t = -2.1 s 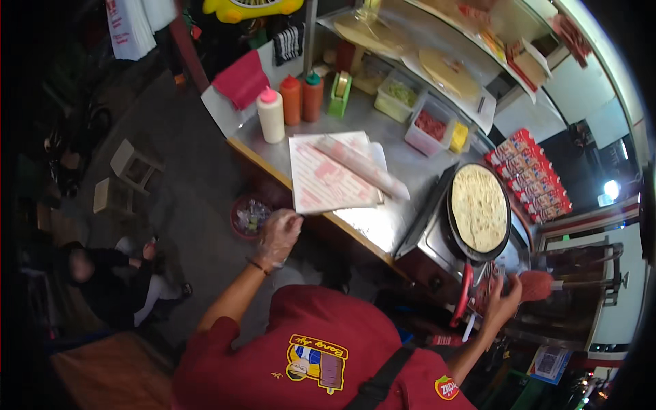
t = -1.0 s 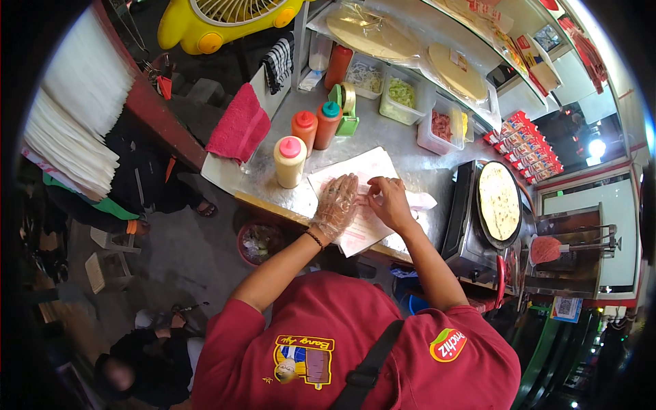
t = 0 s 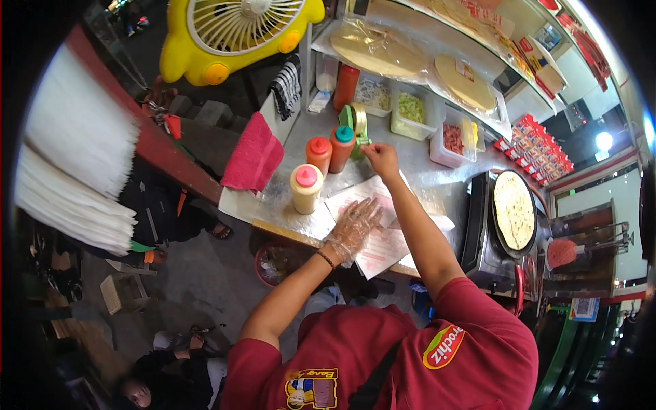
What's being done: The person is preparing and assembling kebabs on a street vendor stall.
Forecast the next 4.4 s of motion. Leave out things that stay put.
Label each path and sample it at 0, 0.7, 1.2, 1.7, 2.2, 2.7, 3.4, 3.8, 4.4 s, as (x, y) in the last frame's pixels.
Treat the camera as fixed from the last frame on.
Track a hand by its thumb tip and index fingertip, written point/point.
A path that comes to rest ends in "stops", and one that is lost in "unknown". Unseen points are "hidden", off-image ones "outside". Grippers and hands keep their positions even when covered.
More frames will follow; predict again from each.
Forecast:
paper-wrapped kebab roll: (395, 216) (395, 212) (381, 216) (393, 218) (404, 217) stops
metal tongs: hidden hidden hidden hidden hidden (538, 239) (522, 231) (526, 270) hidden
left hand: (366, 229)/(381, 208) (358, 224)/(372, 202) (357, 226)/(364, 205) (361, 224)/(377, 206) (349, 233)/(357, 210) (308, 317)/(310, 315) (328, 344)/(325, 343) (355, 289)/(366, 287) (412, 196)/(405, 176)
right hand: (361, 148)/(364, 155) (389, 219)/(400, 219) (345, 146)/(346, 151) (409, 207)/(409, 210) (476, 240)/(480, 241) (542, 256)/(537, 257) (527, 249)/(531, 239) (525, 277)/(533, 275) (561, 172)/(510, 88)

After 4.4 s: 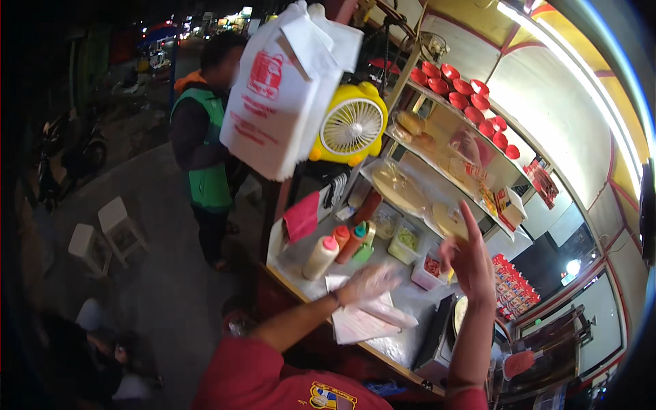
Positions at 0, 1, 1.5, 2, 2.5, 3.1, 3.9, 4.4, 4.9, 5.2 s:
paper-wrapped kebab roll: (381, 310) (376, 309) (388, 314) (395, 320) (400, 283) (367, 282) (333, 319) (347, 304) (341, 303) (339, 302)
left hand: (396, 285)/(395, 272) (348, 330)/(351, 321) (369, 310)/(375, 301) (380, 321)/(393, 308) (389, 295)/(389, 278) (362, 286)/(366, 271) (314, 331)/(304, 333) (325, 314)/(315, 317) (325, 311)/(315, 312) (332, 299)/(333, 292)
right hand: (478, 233)/(462, 206) (501, 309)/(517, 285) (560, 330)/(569, 324) (583, 342)/(587, 340) (565, 297)/(573, 294) (361, 291)/(377, 279) (360, 309)/(359, 310) (369, 256)/(368, 261) (343, 309)/(350, 306) (331, 307)/(337, 309)

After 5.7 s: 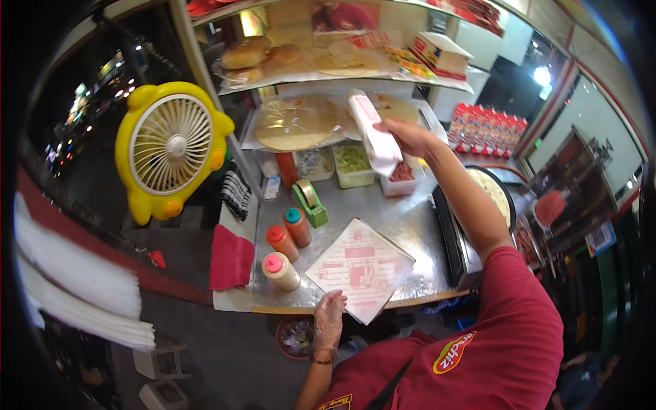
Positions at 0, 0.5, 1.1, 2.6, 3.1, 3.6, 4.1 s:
paper-wrapped kebab roll: (373, 131) (302, 120) stops
metal tongs: hidden hidden hidden (506, 204) (508, 198) (469, 234) (445, 277)
toasted round flatbread: (494, 197) (494, 197) (494, 197) (487, 193) (476, 208) (428, 242) (371, 271)
printed wrapping paper sheet: (361, 270) (361, 270) (376, 273) stops
left hand: (339, 298)/(341, 293) (336, 295)/(329, 288) (334, 286)/(329, 267) (336, 332)/(323, 329) (336, 285)/(333, 279) (330, 272)/(333, 276) (388, 232)/(379, 208)
right hand: (373, 127)/(368, 131) (327, 151)/(335, 142) (408, 275)/(419, 256) (516, 217)/(520, 208) (520, 205)/(522, 204) (493, 255)/(492, 264) (456, 296)/(461, 297)

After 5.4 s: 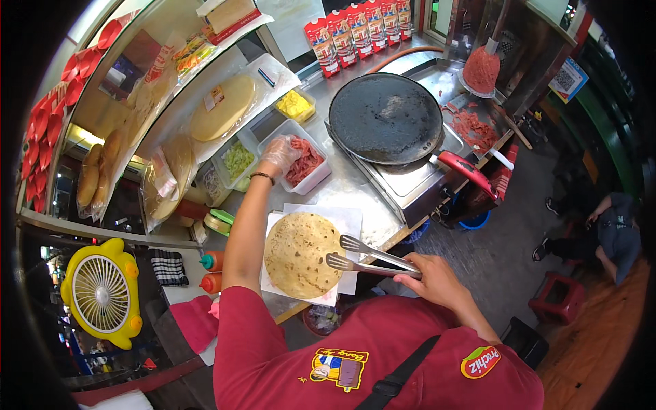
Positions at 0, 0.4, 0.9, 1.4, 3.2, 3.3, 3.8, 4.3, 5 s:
metal tongs: (375, 260) (386, 264) (431, 224) (468, 116) (401, 73) (339, 103) (414, 87) (384, 87) (408, 119)
handful of red meat strips: hidden hidden (270, 142) (317, 90) (382, 122) (382, 122) (379, 115) (376, 124) (373, 125)
left hand: (305, 156)/(300, 148) (289, 154)/(292, 143) (269, 149)/(265, 139) (296, 95)/(293, 84) (421, 239)/(424, 249) (397, 266)/(403, 275) (379, 339)/(373, 341) (345, 333)/(349, 333) (374, 327)/(372, 328)
right hand: (397, 280)/(405, 264) (409, 283)/(418, 264) (466, 240)/(462, 219) (494, 129)/(489, 124) (420, 78)/(421, 69) (363, 103)/(367, 93) (430, 91)/(441, 88) (407, 94)/(410, 86) (433, 118)/(435, 106)

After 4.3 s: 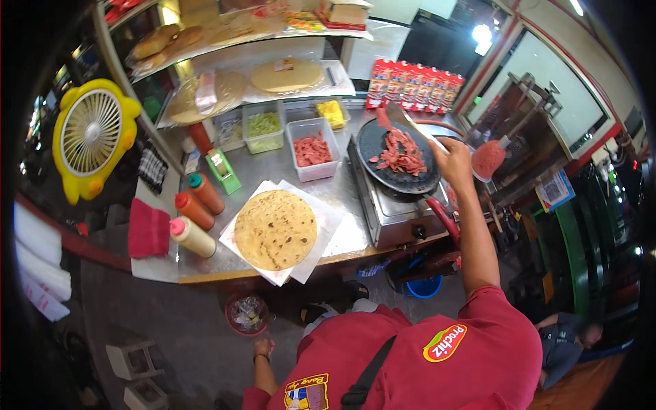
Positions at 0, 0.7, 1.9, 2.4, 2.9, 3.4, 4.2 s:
metal tongs: (418, 130) (420, 164) (463, 186) hidden hidden hidden hidden
orange sauce bottle with red cap: (195, 211) (195, 211) (195, 211) (191, 204) (265, 145) (300, 191) (326, 189)
left hand: (264, 333)/(268, 336) (296, 339)/(293, 340) (359, 238)/(353, 246) (250, 230)/(250, 231) (250, 237)/(248, 237) (255, 208)/(252, 203) (270, 264)/(254, 231)
right hand: (431, 142)/(435, 140) (439, 171)/(444, 165) (472, 195)/(478, 185) (204, 197)/(185, 193) (261, 156)/(271, 141) (291, 201)/(303, 190) (317, 211)/(326, 203)

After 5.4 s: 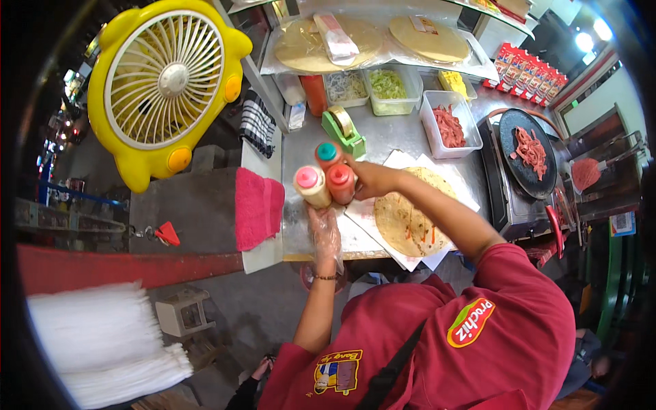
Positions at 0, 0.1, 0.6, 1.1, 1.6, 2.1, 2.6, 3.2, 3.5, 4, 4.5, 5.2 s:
metal tongs: hidden hidden hidden (565, 199) (568, 196) (565, 205) (456, 221) (466, 211) (454, 212) (490, 221) (492, 221) (445, 230)
orange sauce bottle with red cap: (341, 183) (331, 178) (348, 168) stops
mayonnaise bottle with pink cap: (313, 187) (302, 177) (317, 165) stops
clear plastic tub of lettuce: (391, 90) (391, 90) (391, 90) (388, 107) (364, 112) (387, 105) (387, 105) (387, 105) (387, 105) (397, 111) (390, 106) (390, 106)
handful of shredded lettuce: hidden hidden hidden hidden (362, 104) (400, 143) (417, 207) (427, 206) (419, 206) stops
left hand: (333, 211)/(309, 200) (324, 199)/(303, 187) (411, 179)/(399, 159) (394, 134)/(388, 131) (372, 103)/(365, 96) (412, 153)/(407, 138) (401, 215)/(401, 191) (409, 206)/(409, 199) (398, 216)/(399, 204) (400, 114)/(395, 110) (396, 116)/(393, 115) (378, 223)/(375, 218)
right hand: (351, 198)/(334, 163) (337, 198)/(322, 157) (444, 146)/(444, 141) (571, 211)/(575, 208) (568, 211)/(571, 207) (575, 231)/(570, 225) (470, 236)/(474, 226) (479, 224)/(482, 216) (469, 225)/(470, 214) (506, 242)/(510, 227) (503, 241)/(508, 227) (464, 243)/(464, 229)

